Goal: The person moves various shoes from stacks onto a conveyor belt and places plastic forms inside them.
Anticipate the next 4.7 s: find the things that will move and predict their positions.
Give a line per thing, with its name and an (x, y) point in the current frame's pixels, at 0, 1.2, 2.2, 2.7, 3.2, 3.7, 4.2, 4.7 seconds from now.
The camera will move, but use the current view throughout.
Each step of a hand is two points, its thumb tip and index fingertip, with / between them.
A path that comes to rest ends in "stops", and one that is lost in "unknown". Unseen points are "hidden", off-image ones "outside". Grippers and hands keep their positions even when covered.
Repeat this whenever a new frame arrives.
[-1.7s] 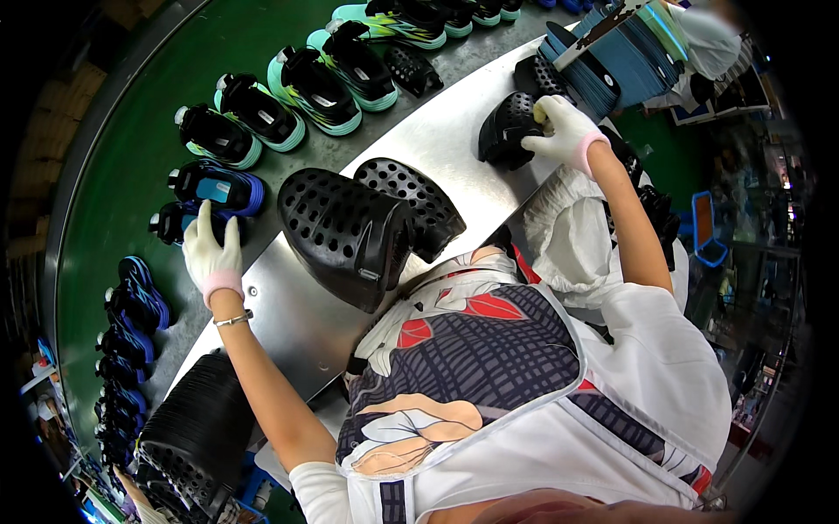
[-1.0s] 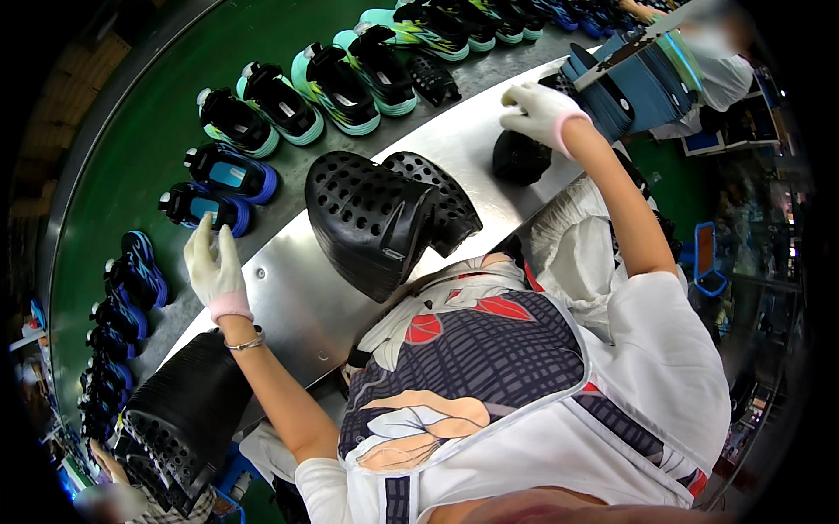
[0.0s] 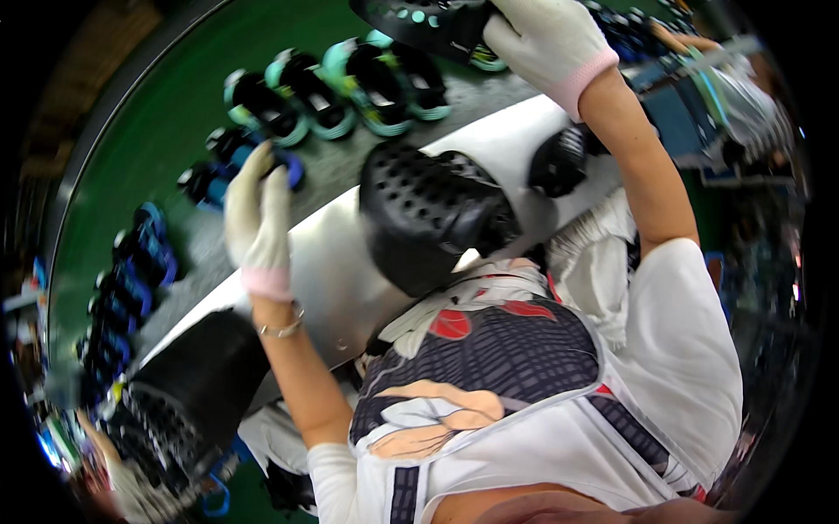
black and blue sneaker: (210, 186) (210, 186) (202, 189) (199, 177) (194, 196) (188, 222) stops
black and blue sneaker: (246, 152) (246, 152) (239, 172) (243, 158) (237, 168) (197, 180) (197, 180) (208, 182)
black perforated plastic shoe form: (426, 22) (557, 152) (574, 157) (574, 157) (574, 157) hidden hidden hidden
black perforated plastic shoe form: (597, 113) (597, 113) (597, 113) (598, 122) (581, 150) (263, 140) (228, 210) (258, 159)
left hand: (277, 175)/(267, 152) (205, 156)/(197, 144) (237, 178)/(227, 178) (268, 155)/(248, 171) (251, 186)/(225, 178) (174, 172)/(255, 106) (216, 224)/(218, 190) (261, 192)/(240, 186)
right hand: (491, 14)/outside (594, 165)/(592, 138) (598, 166)/(601, 150) (616, 154)/(620, 140) (606, 167)/(605, 149) (282, 120)/(260, 105) (244, 226)/(270, 185) (236, 171)/(265, 148)

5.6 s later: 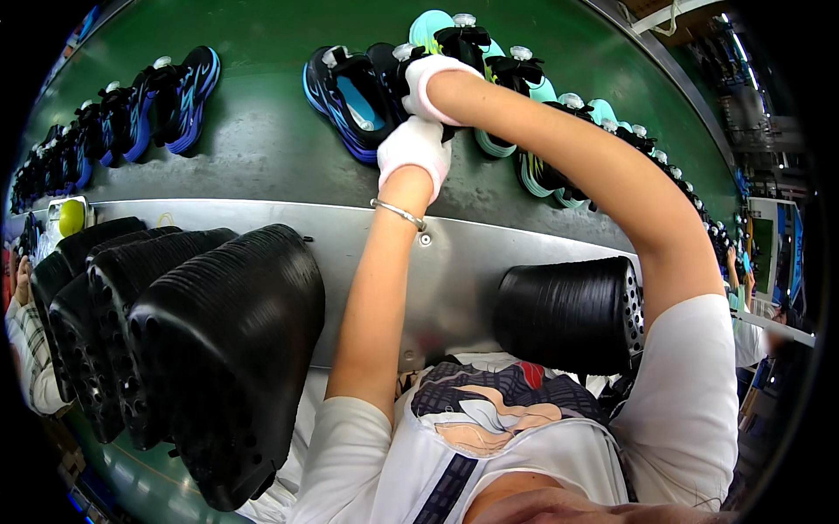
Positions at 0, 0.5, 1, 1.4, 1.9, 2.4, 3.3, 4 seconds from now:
black and blue sneaker: (347, 105) (347, 105) (306, 79) (286, 85) stops
black and blue sneaker: (397, 85) (373, 74) (352, 86) stops
black perforated plastic shoe form: (632, 308) (632, 308) (632, 308) (628, 306) (620, 300) (622, 295) (393, 189) (303, 104)
left hand: (443, 138)/(433, 137) (426, 126)/(405, 119) (340, 109)/(322, 105) (333, 123)/(302, 100) (355, 134)/(335, 113) (364, 155)/(346, 135) (311, 153)/(357, 125) (327, 131)/(300, 115)
right hand: (411, 106)/(423, 95) (413, 98)/(422, 84) (643, 336)/(650, 296) (621, 323)/(627, 294) (616, 319)/(623, 285) (622, 320)/(638, 297) (449, 219)/(461, 176) (333, 91)/(365, 74)

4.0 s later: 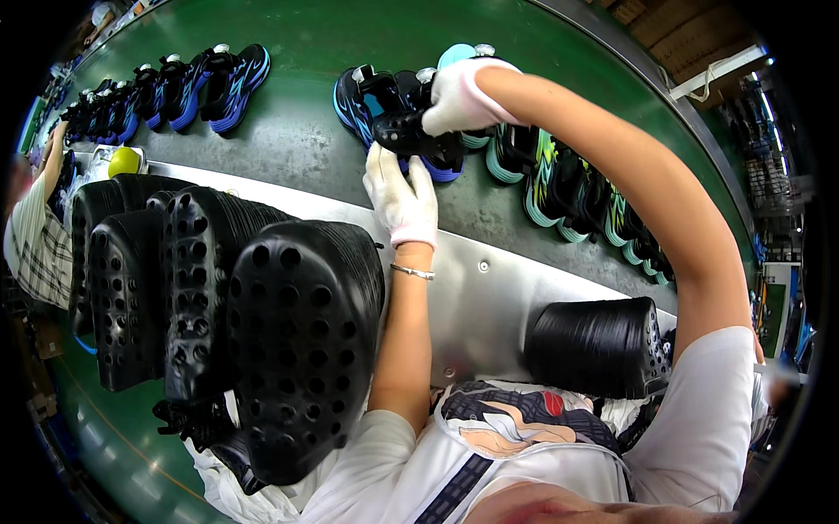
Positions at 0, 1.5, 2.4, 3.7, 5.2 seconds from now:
black and blue sneaker: (364, 107) (344, 112) (338, 112) (459, 147) (442, 135)
left hand: (414, 161)/(391, 140) (411, 166)/(382, 137) (397, 161)/(371, 143) (468, 170)/(441, 170) (415, 154)/(405, 125)
right hand: (436, 125)/(461, 117) (371, 116)/(365, 107) (451, 93)/(456, 79) (483, 168)/(501, 149) (663, 218)/(659, 191)

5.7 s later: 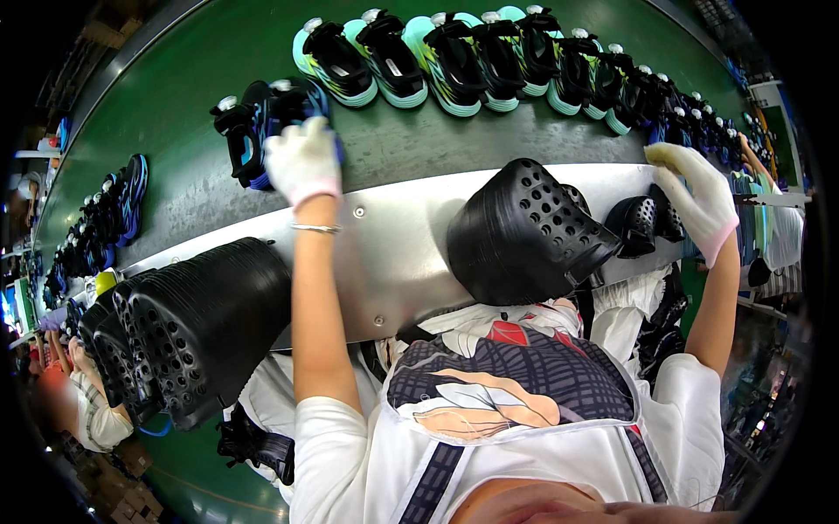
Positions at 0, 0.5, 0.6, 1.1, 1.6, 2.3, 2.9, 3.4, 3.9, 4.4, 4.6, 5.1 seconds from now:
black and blue sneaker: (299, 111) (205, 157) stops
black and mint green sneaker: (336, 63) (322, 75) (316, 73) (316, 52) (318, 69) (366, 76) (351, 82) (351, 82) (351, 82) (297, 91) (296, 92) (293, 100)
black and mint green sneaker: (387, 60) (387, 60) (387, 60) (383, 63) (380, 73) (352, 96) stops
black and mint green sneaker: (446, 63) (446, 63) (446, 63) (446, 63) (446, 55) (407, 92) stops
black and mint green sneaker: (496, 63) (496, 63) (496, 63) (496, 63) (472, 53) (451, 77) stops
black perforated plastic shoe form: (553, 220) (553, 220) (553, 220) (553, 220) (553, 220) (550, 211) (524, 208) (501, 166) (331, 154) (310, 92) hidden hidden
left hand: (324, 132)/(316, 127) (289, 46)/(279, 45) (281, 44)/(279, 50) (384, 107)/(357, 81) (383, 113)/(365, 109) (418, 108)/(405, 78) (422, 144)/(418, 129) (386, 98)/(414, 62) (260, 126)/(292, 113) (350, 133)/(325, 113) (371, 123)/(349, 110) (362, 117)/(353, 120)
right hand: (663, 171)/(657, 153) (645, 214)/(641, 198) (645, 218)/(642, 203) (616, 202)/(613, 193) (443, 113)/(434, 93) (585, 259)/(576, 204) (556, 240)/(546, 190) (566, 230)/(569, 161) (379, 184)/(401, 154) (341, 87)/(363, 72) (320, 98)/(335, 86) (303, 83)/(301, 70)

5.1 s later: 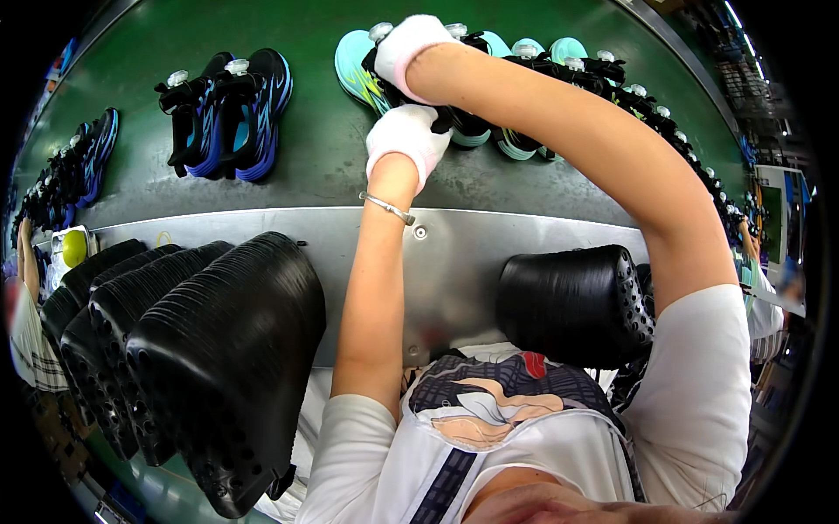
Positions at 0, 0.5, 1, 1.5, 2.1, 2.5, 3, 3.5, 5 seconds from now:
black and mint green sneaker: (374, 79) (367, 84) (383, 79) (398, 103) (360, 102) stops
black and mint green sneaker: (467, 124) (467, 124) (467, 124) (467, 124) (467, 124) (467, 124) (467, 124) (467, 124) (390, 83)
black perforated plastic shoe form: (634, 297) (634, 297) (634, 297) (634, 297) (616, 284) (662, 288) (532, 209) (486, 137) hidden
black perforated plastic shoe form: hidden hidden hidden hidden hidden (606, 249) (621, 238) (637, 226) (637, 226)
left hand: (448, 127)/(431, 124) (447, 122)/(433, 129) (416, 129)/(393, 122) (408, 129)/(389, 106) (474, 169)/(465, 151) (507, 174)/(497, 155) (503, 166)/(530, 154) (470, 126)/(462, 135) (420, 124)/(388, 106)
right hand: (399, 66)/(396, 49) (393, 82)/(375, 74) (507, 108)/(504, 97) (618, 332)/(626, 309) (599, 322)/(613, 304) (665, 318)/(677, 300) (589, 262)/(589, 212) (529, 161)/(542, 151) (680, 270)/(676, 246)

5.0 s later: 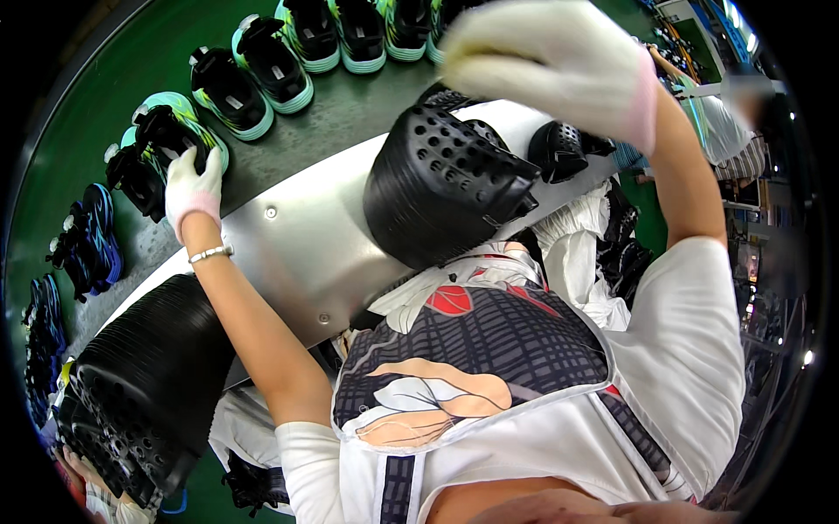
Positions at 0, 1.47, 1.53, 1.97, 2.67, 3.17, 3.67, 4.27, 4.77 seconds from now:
black and mint green sneaker: (181, 134) (166, 143) stops
black and mint green sneaker: (232, 93) (232, 93) (232, 93) (232, 93) (196, 93) (193, 101) (195, 109) (211, 93) (231, 92)
black perforated plastic shoe form: (461, 164) (300, 124) (259, 136) (203, 163) (226, 106) hidden hidden hidden hidden
black perforated plastic shoe form: (448, 97) (448, 97) (448, 97) (448, 97) (448, 97) (448, 97) (437, 95) (426, 93) (435, 35)
left hand: (215, 148)/(194, 149) (185, 137)/(283, 70) (170, 153)/(241, 85) (160, 189)/(186, 138) (249, 117)/(239, 114) (257, 115)/(246, 120) (246, 122)/(240, 133) (242, 117)/(219, 110) (333, 86)/(329, 84)
right hand: (472, 88)/(448, 66) (376, 166)/(340, 123) (336, 163)/(311, 121) (251, 173)/(287, 133) (242, 83)/(270, 61) (219, 111)/(230, 99) (215, 113)/(204, 109) (438, 75)/(441, 69) (450, 45)/(443, 57)

